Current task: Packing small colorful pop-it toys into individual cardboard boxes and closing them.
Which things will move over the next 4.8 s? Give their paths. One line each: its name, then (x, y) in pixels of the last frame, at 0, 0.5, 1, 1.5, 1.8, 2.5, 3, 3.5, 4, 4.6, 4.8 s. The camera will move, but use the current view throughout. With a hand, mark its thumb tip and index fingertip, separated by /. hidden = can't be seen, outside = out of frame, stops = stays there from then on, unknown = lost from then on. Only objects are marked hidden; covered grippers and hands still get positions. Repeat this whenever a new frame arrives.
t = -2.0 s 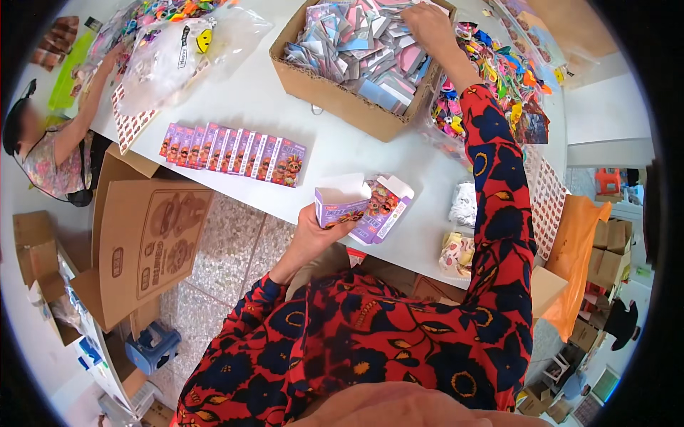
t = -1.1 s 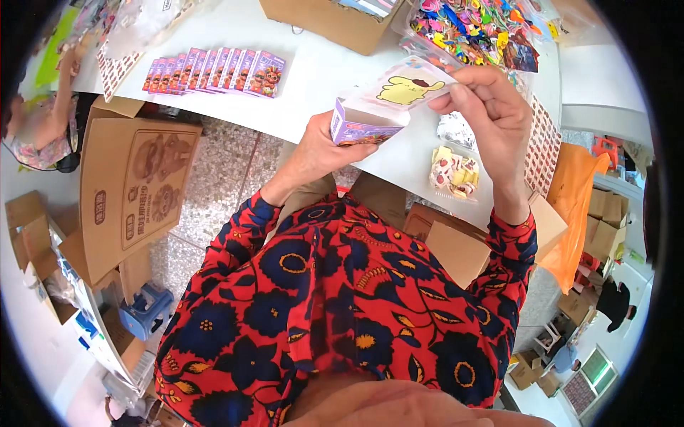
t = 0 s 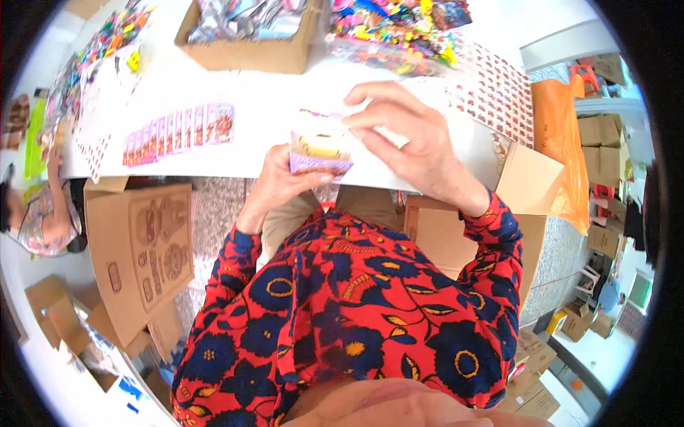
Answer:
open purple cartoon box: (320, 156) (321, 154) (308, 142) (308, 143) (323, 139) (335, 136) (334, 137) (329, 138) (327, 139) (331, 140) (332, 144)
black cord loop with charm: hidden hidden hidden hidden (421, 12) (351, 105) (331, 118) (324, 131) (325, 134) (324, 123) (319, 131)
left hand: (328, 178)/(329, 154) (333, 182)/(332, 152) (322, 163)/(325, 141) (320, 162)/(320, 142) (330, 160)/(331, 139) (345, 157)/(342, 136) (345, 161)/(340, 140) (344, 162)/(338, 139) (340, 156)/(331, 135) (342, 159)/(333, 139) (341, 160)/(332, 143)
right hand: (365, 132)/(354, 122) (359, 156)/(346, 127) (401, 33)/(399, 22) (405, 20)/(410, 19) (431, 7)/(424, 11) (369, 98)/(362, 100) (348, 108)/(347, 101) (344, 129)/(335, 119) (346, 131)/(327, 122) (370, 136)/(345, 118) (360, 152)/(337, 133)

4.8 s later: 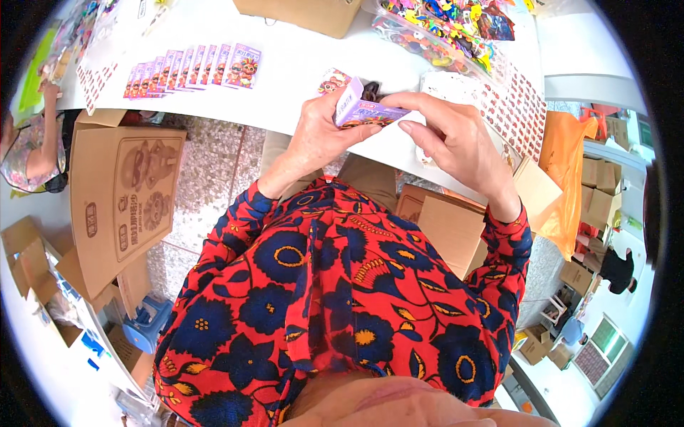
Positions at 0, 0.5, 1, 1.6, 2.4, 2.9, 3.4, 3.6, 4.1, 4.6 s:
open purple cartoon box: (369, 110) (364, 110) (378, 122) (383, 125) (376, 128) (378, 135) (371, 148) (374, 144) (373, 141) (385, 142)
left hand: (375, 128)/(369, 110) (371, 130)/(368, 109) (381, 142)/(380, 112) (374, 148)/(367, 83) (367, 144)/(360, 84) (366, 148)/(368, 96) (363, 162)/(368, 142) (366, 159)/(371, 137) (366, 156)/(370, 136) (380, 153)/(379, 140)
right hand: (407, 124)/(392, 98) (414, 121)/(405, 88) (402, 128)/(412, 98) (409, 132)/(417, 110) (404, 135)/(397, 116) (411, 125)/(398, 113) (431, 116)/(419, 109) (453, 112)/(452, 104) (438, 110)/(438, 106) (461, 109)/(462, 108)

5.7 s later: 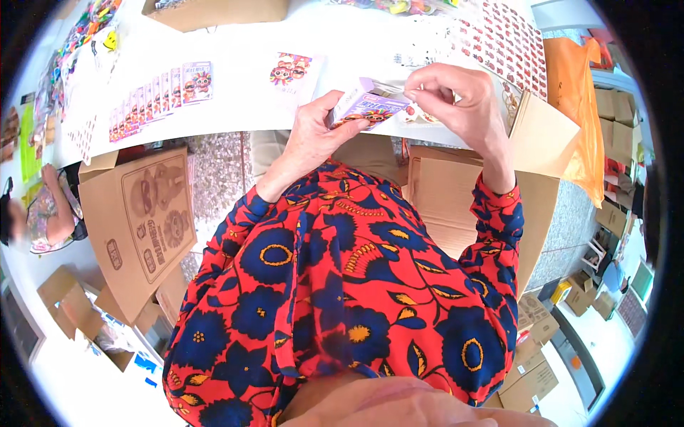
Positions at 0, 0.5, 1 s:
open purple cartoon box: (369, 106) (355, 102) (358, 105)
left hand: (363, 123)/(357, 110) (352, 115)/(347, 102) (352, 118)/(346, 107)
right hand: (414, 93)/(414, 91) (440, 75)/(434, 70) (412, 95)/(414, 87)

